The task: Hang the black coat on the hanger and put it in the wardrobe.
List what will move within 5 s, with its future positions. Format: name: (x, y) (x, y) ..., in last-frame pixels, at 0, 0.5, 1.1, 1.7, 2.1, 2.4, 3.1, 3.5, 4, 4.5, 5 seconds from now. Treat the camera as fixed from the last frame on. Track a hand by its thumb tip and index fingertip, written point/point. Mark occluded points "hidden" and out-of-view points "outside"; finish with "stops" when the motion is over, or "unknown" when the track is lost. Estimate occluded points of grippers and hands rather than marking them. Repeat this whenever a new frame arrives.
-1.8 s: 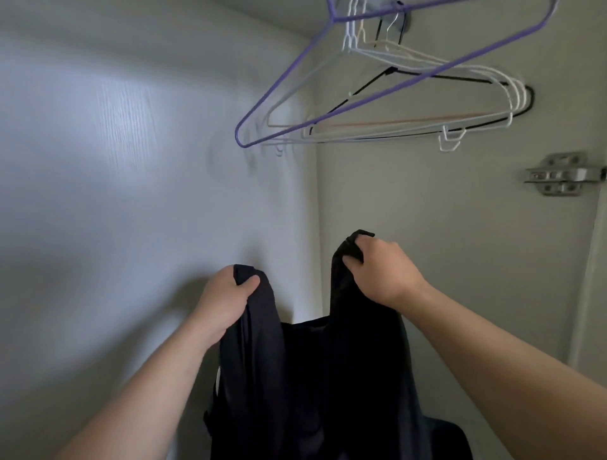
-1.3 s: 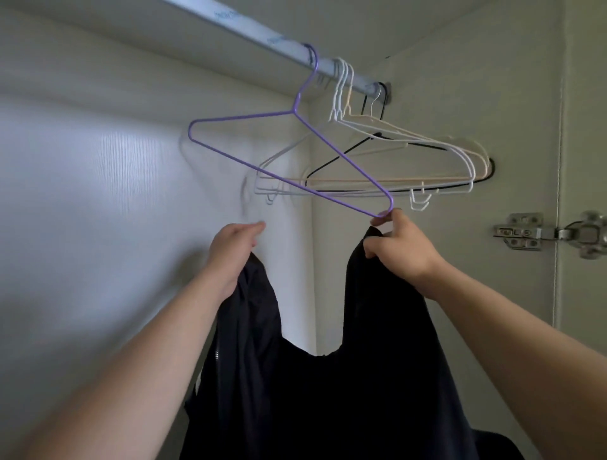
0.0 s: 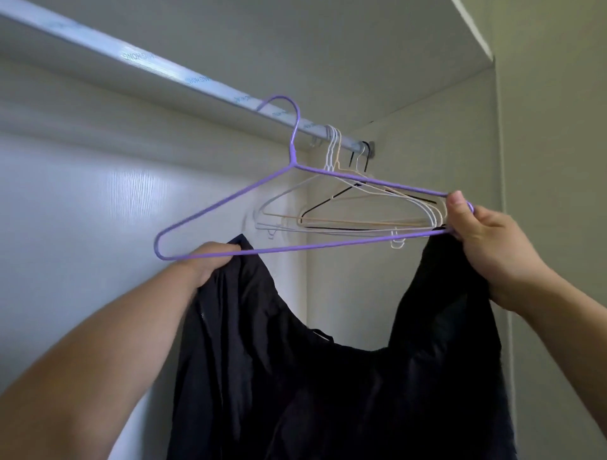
black jacket with striped sleeves: (337, 389) (342, 415) (322, 389) (286, 376) (286, 345) (296, 320) (292, 285) (293, 287) (292, 300) (279, 313) (264, 328)
purple wire hanger: (299, 204) (312, 277) (280, 258) (265, 270) (280, 227) (284, 198) (293, 143) (289, 142) (285, 158) (281, 162) (281, 162)
left hand: (242, 249)/(239, 259) (262, 260)/(251, 268) (274, 222)/(266, 238) (267, 232)/(256, 237) (285, 200)/(264, 217) (290, 180)/(275, 192) (248, 164)/(256, 153) (280, 158)/(258, 157) (272, 179)/(261, 191) (267, 191)/(252, 187) (248, 261)/(242, 245)
right hand: (452, 191)/(452, 236) (427, 247)/(449, 283) (375, 231)/(402, 265) (349, 230)/(346, 232) (307, 210)/(301, 210) (317, 214)/(291, 179) (310, 152)/(309, 159) (307, 149)/(305, 153) (298, 168)/(297, 160) (295, 188)/(312, 171) (273, 314)/(280, 294)

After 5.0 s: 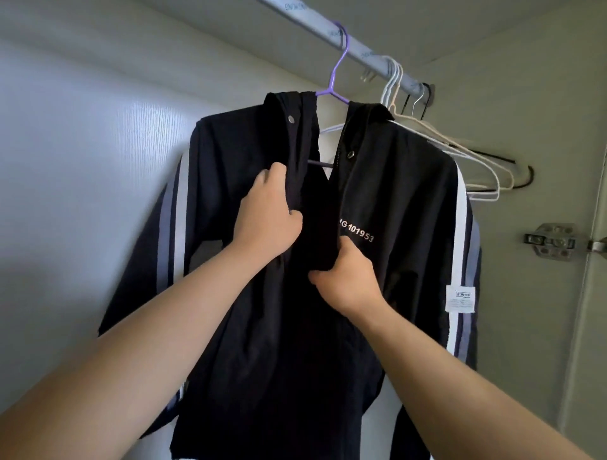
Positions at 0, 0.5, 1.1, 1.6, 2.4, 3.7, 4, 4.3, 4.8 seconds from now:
black jacket with striped sleeves: (303, 285) (316, 282) (314, 281) (325, 277) (310, 271) (326, 309) (321, 313) (310, 310) (308, 310)
left hand: (288, 211)/(285, 191) (293, 251)/(286, 262) (301, 315)/(295, 313) (304, 361)/(295, 350) (258, 432)/outside outside outside outside outside
right hand: (314, 270)/(322, 250) (349, 390)/(351, 385) (334, 402)/(338, 396) (317, 426)/(330, 413) outside outside outside outside outside

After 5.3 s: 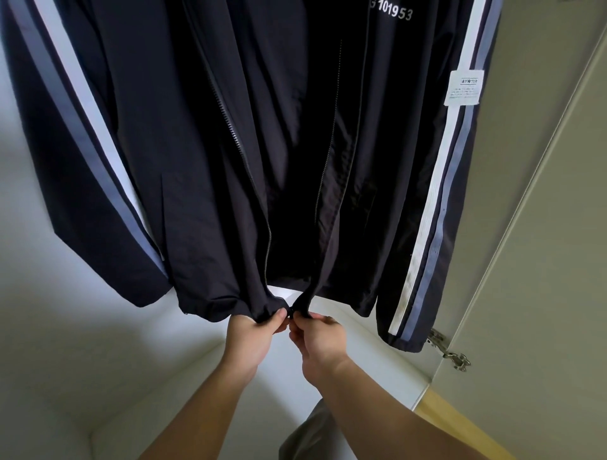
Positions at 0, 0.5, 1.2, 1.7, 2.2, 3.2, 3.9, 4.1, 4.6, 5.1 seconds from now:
black jacket with striped sleeves: (275, 138) (276, 136) (271, 135) (269, 133) (271, 133) (273, 128) (277, 91) (277, 90) (265, 89) (264, 92)
left hand: (279, 312)/(279, 311) (281, 314)/(279, 312) (275, 307)/(280, 309) (273, 306)/(278, 306) (280, 314)/(281, 312) (284, 287)/(272, 290) (293, 230)/(280, 232) (292, 229)/(286, 233) (285, 173)/(273, 180) (280, 147)/(265, 157)
right hand: (294, 314)/(298, 318) (288, 316)/(290, 320) (301, 305)/(308, 329) (278, 325)/(290, 305) (290, 307)/(296, 312) (288, 273)/(289, 275) (294, 216)/(299, 221) (293, 214)/(298, 218) (284, 127)/(288, 132) (280, 2)/(286, 12)

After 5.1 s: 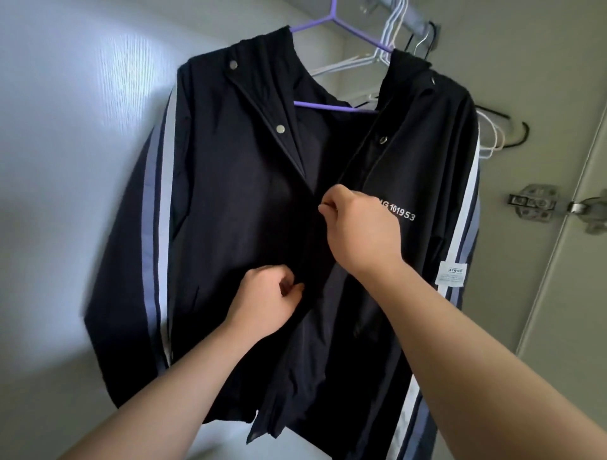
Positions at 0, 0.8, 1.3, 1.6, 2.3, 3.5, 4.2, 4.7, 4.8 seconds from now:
black jacket with striped sleeves: (299, 247) (318, 241) (311, 231) (307, 231) (321, 216) (319, 207) (310, 187) stops
left hand: (301, 284)/(288, 291) (331, 182)/(314, 195) (332, 145)/(312, 164) (327, 142)/(310, 162) (345, 146)/(319, 170) (346, 29)/(357, 21) (330, 23)/(330, 34) (353, 26)/(340, 27) (353, 27)/(338, 33)
right hand: (323, 201)/(326, 205) (337, 150)/(343, 160) (345, 93)/(349, 99) (351, 79)/(351, 80) outside/(374, 4) (375, 26)/(367, 14) (347, 29)/(350, 14) (345, 22)/(357, 28) (345, 26)/(357, 31)

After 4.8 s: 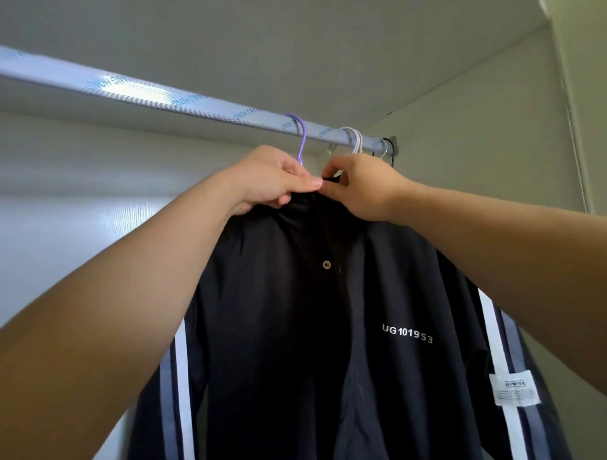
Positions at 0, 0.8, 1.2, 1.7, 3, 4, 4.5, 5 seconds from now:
black jacket with striped sleeves: (322, 337) (324, 344) (329, 343) (325, 361) (343, 367) (325, 366) (331, 371) (340, 365)
left hand: (323, 184)/(310, 187) (319, 183)/(308, 185) (319, 180)/(317, 192) (310, 258)/(289, 254) (328, 268)/(327, 263) (323, 253)/(310, 283) (315, 251)/(311, 278) (303, 395)/(314, 414)
right hand: (315, 184)/(326, 183) (312, 185)/(324, 181) (322, 187)/(336, 171) (350, 271)/(359, 278) (341, 263)/(335, 258) (353, 293)/(331, 265) (357, 296)/(349, 298) (362, 422)/(357, 410)

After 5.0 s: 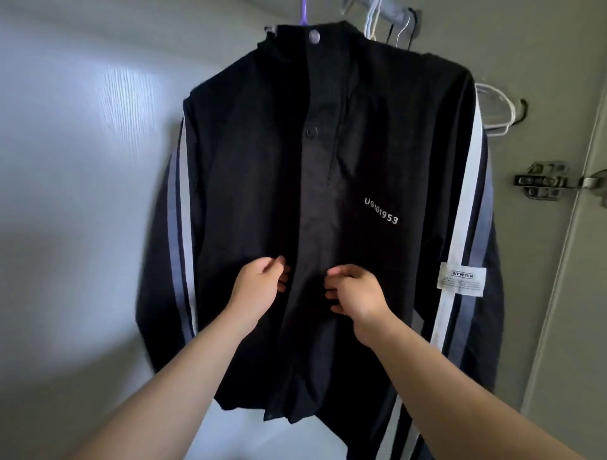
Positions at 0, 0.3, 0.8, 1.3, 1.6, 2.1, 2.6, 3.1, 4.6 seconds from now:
black jacket with striped sleeves: (318, 237) (316, 236) (325, 260) (325, 277) (325, 275) (324, 275) (322, 275) (323, 277) (319, 270)
left hand: (280, 258)/(288, 274) (268, 354)/(275, 359) (288, 402)/(287, 404) (278, 430)/(275, 425) (282, 426)/(282, 443) (268, 416)/(271, 427) (279, 456)/(278, 448) (289, 451)/(284, 448) (277, 436)/(273, 447)
right hand: (329, 281)/(327, 273) (327, 353)/(322, 346) (305, 433)/(303, 449) (314, 423)/(310, 426) (314, 417)/(306, 429) (285, 456)/(289, 445) (285, 458)/(297, 436) (290, 454)/(297, 437) (297, 442)/(297, 457)

